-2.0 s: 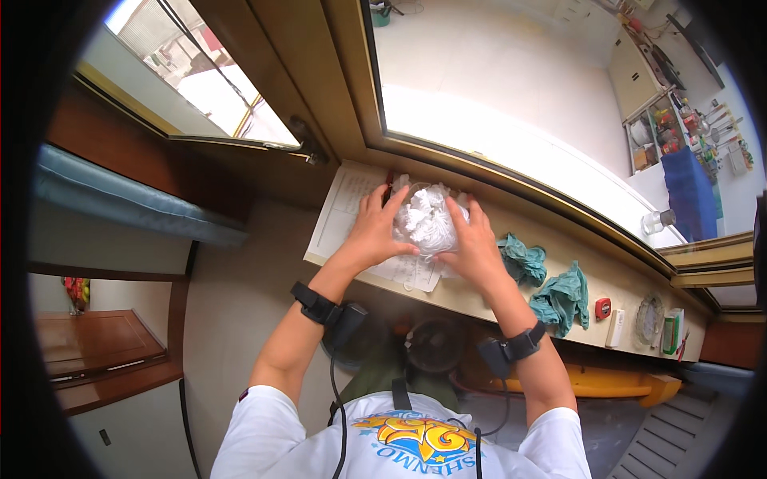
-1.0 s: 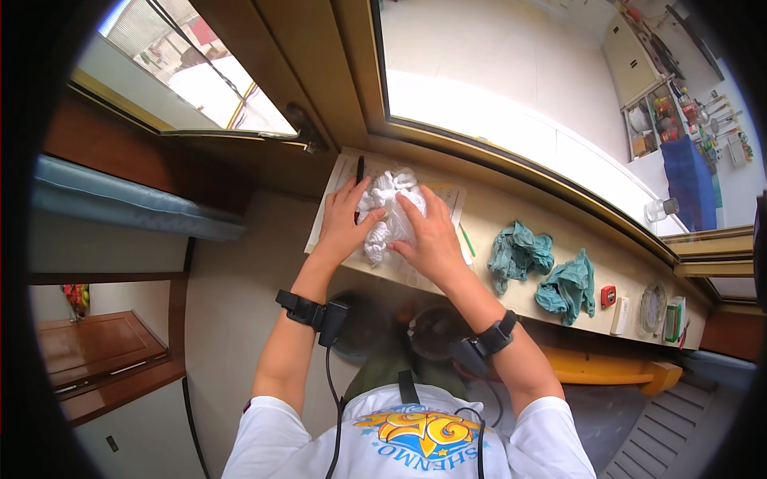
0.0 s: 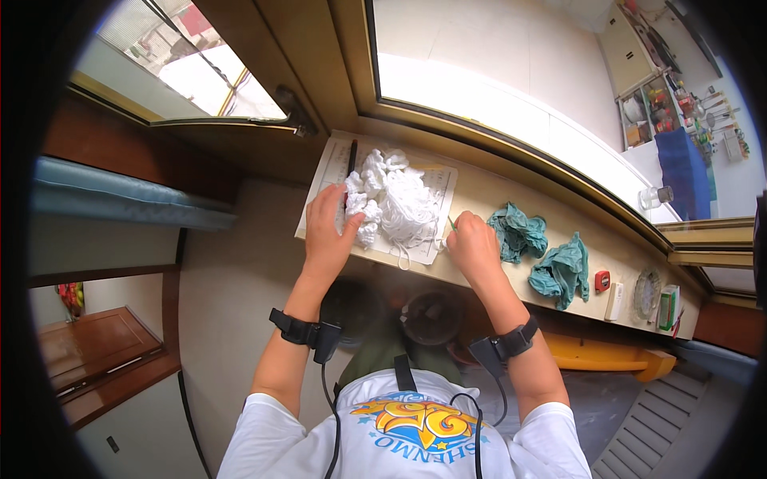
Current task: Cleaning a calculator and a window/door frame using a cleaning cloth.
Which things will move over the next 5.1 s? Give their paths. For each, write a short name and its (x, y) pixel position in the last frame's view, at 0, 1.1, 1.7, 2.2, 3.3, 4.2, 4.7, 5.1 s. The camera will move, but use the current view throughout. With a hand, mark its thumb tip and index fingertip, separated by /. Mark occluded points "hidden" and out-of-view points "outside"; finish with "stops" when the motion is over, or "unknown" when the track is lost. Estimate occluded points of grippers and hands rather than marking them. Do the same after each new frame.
printed paper sheet: (381, 206) (379, 200) (379, 200) (376, 199) (363, 212) (375, 214) stops
black and red pen: (350, 171) (350, 171) (350, 171) (350, 171) (331, 190) (345, 206) stops
green crochet hook: (452, 223) (440, 205) (430, 201) (430, 201) hidden hidden hidden hidden
left hand: (361, 219)/(343, 188) (323, 193)/(315, 182) (319, 189)/(315, 184) (318, 195)/(313, 191) (315, 208)/(308, 198) (350, 205)/(350, 194) (326, 218)/(312, 204) (327, 220)/(316, 213)
right hand: (455, 234)/(462, 228) (454, 216)/(459, 206) (459, 213)/(464, 208) (454, 205)/(462, 201) (449, 221)/(453, 221) (454, 212)/(461, 207) (454, 211)/(459, 207) (452, 214)/(452, 207)

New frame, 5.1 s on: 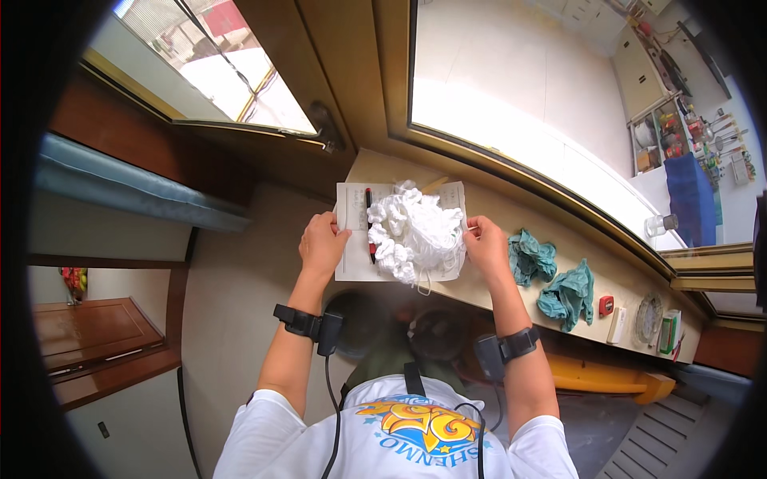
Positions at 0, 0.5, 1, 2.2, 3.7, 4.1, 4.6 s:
white yarn and crochet bundle: (415, 234) (411, 236) (411, 236) (409, 236) (564, 286) (601, 298) (617, 295)
printed paper sheet: (399, 232) (400, 232) (397, 238) (396, 234) (553, 273) (592, 289) (612, 288)
black and red pen: (370, 224) (369, 225) (369, 225) (366, 222) (528, 255) (572, 268) (593, 270)
small yellow stick: (435, 183) (435, 183) (427, 196) (448, 208) (644, 308) (662, 322) (660, 309)
left hand: (347, 235)/(336, 227) (343, 225)/(341, 221) (342, 228)/(340, 224) (338, 224)/(337, 221) (496, 238)/(496, 235) (552, 256)/(552, 252) (582, 260)/(582, 258)
right hand: (467, 236)/(467, 229) (468, 229)/(469, 221) (446, 207)/(436, 199) (461, 240)/(466, 234) (591, 297)/(593, 296) (621, 308)/(622, 307) (634, 302)/(634, 303)

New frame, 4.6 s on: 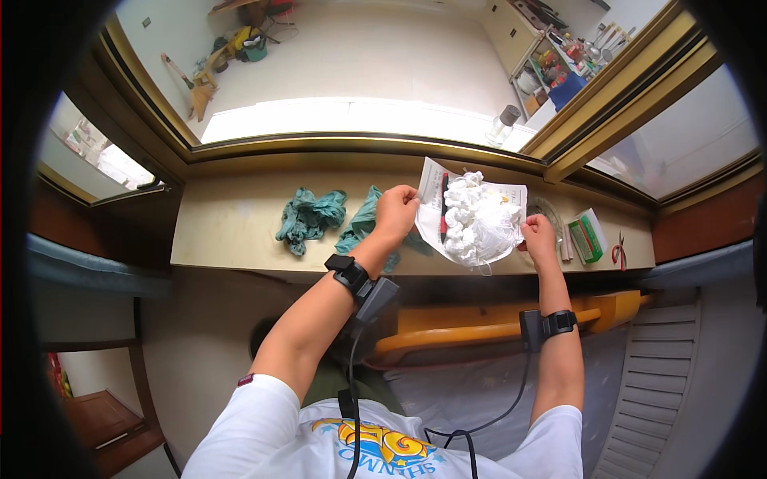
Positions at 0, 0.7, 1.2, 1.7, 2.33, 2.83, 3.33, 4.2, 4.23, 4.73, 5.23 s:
teal cleaning cloth: (310, 217) (310, 217) (327, 215) (198, 256) (166, 303) (172, 296) (166, 325) (157, 309) (157, 310) (198, 253) (272, 218)
teal cleaning cloth: (364, 225) (364, 225) (372, 218) (287, 188) (188, 229) (300, 233) (184, 235) (177, 257) (174, 262) (276, 242) (341, 252)
left hand: (417, 201)/(419, 199) (314, 220)/(309, 205) (316, 235)/(316, 221) (192, 269)/(190, 262) (159, 317)/(157, 311) (164, 312)/(162, 304) (162, 342)/(160, 335) (155, 326)/(154, 318) (153, 326)/(152, 318) (191, 262)/(191, 253) (255, 226)/(255, 215)
right hand: (522, 224)/(524, 225) (460, 249)/(470, 233) (359, 248)/(372, 220) (275, 224)/(282, 199) (202, 262)/(191, 250) (315, 273)/(312, 254) (202, 265)/(192, 252) (199, 288)/(187, 280) (200, 293)/(185, 286) (328, 243)/(315, 224) (359, 280)/(356, 255)

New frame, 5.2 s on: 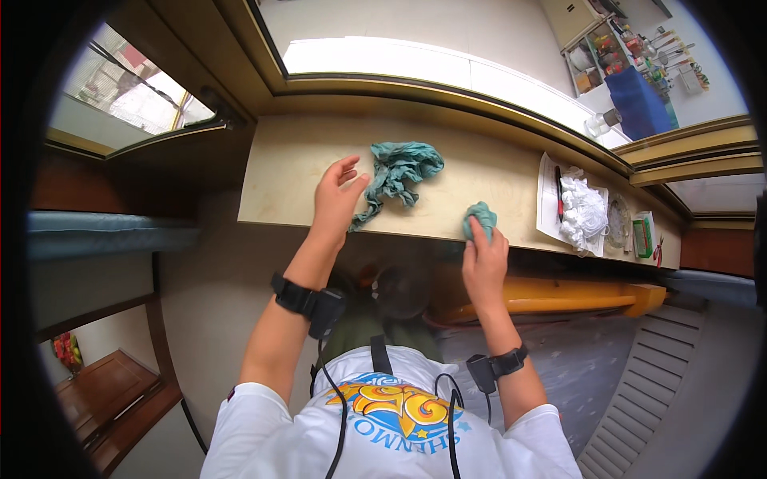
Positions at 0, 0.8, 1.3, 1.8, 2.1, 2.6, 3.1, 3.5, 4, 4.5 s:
teal cleaning cloth: (479, 222) (499, 198) (350, 235) (395, 113) (310, 153) (300, 192) (301, 190) (306, 153) (296, 228) (289, 214)
left hand: (363, 178)/(357, 164) (242, 285)/(243, 278) (260, 343)/(262, 337) (187, 349)/(190, 346) (150, 319)/(153, 317) (143, 262)/(148, 261) (142, 217)/(147, 216) (159, 182)/(166, 183) (177, 167)/(184, 168) (208, 142)/(216, 122)
right hand: (471, 246)/(473, 220) (492, 222)/(491, 199) (370, 255)/(350, 237) (383, 134)/(381, 115) (312, 184)/(303, 161) (295, 218)/(289, 194) (294, 221)/(292, 194) (296, 179)/(298, 156) (281, 248)/(284, 229) (282, 227)/(292, 205)

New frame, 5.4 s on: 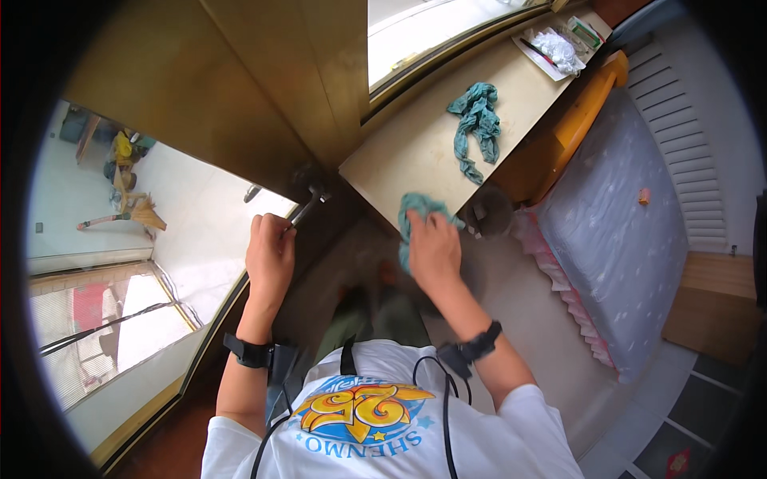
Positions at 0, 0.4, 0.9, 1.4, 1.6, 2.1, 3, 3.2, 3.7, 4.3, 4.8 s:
teal cleaning cloth: (423, 219) (425, 215) (445, 184) (439, 207) (445, 206) (406, 224) (416, 243) (415, 240) (419, 244) (377, 185) (381, 158)
left hand: (288, 230)/(284, 226) (289, 230)/(284, 226) (305, 229)/(301, 217) (380, 216)/(378, 196) (379, 217)/(377, 203) (373, 216)/(378, 201) (373, 218)/(380, 202) (375, 215)/(380, 202) (371, 220)/(380, 201) (319, 224)/(310, 207) (315, 219)/(307, 222)
right hand: (421, 223)/(418, 203) (424, 223)/(421, 204) (443, 203)/(440, 183) (439, 223)/(437, 201) (447, 220)/(443, 198) (416, 250)/(402, 231) (426, 262)/(412, 244) (426, 259)/(412, 242) (430, 256)/(416, 239) (381, 197)/(367, 177) (395, 172)/(384, 153)

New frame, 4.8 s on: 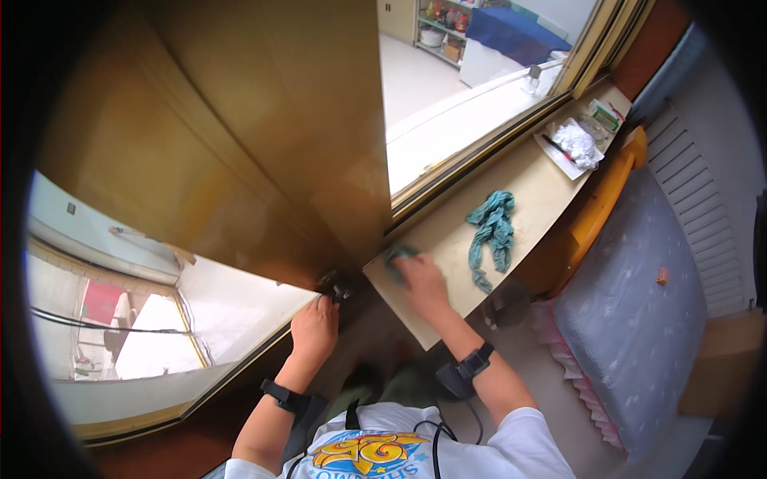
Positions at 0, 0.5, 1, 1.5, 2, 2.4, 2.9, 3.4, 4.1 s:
teal cleaning cloth: (401, 261) (481, 154) (447, 171) (413, 190) (397, 186) (400, 216) (404, 213) (390, 183) (426, 305)
left hand: (336, 310)/(328, 310) (332, 319)/(325, 318) (320, 320)/(315, 321) (320, 318)/(314, 319) (333, 311)/(325, 312) (337, 308)/(329, 310) (342, 307)/(333, 309) (339, 300)/(330, 304) (407, 317)/(412, 298)
right hand: (413, 275)/(405, 257) (466, 168)/(484, 151) (442, 188)/(457, 165) (405, 214)/(421, 186) (390, 219)/(402, 179) (390, 243)/(398, 215) (383, 246)/(387, 218) (376, 226)/(381, 191) (455, 304)/(452, 270)

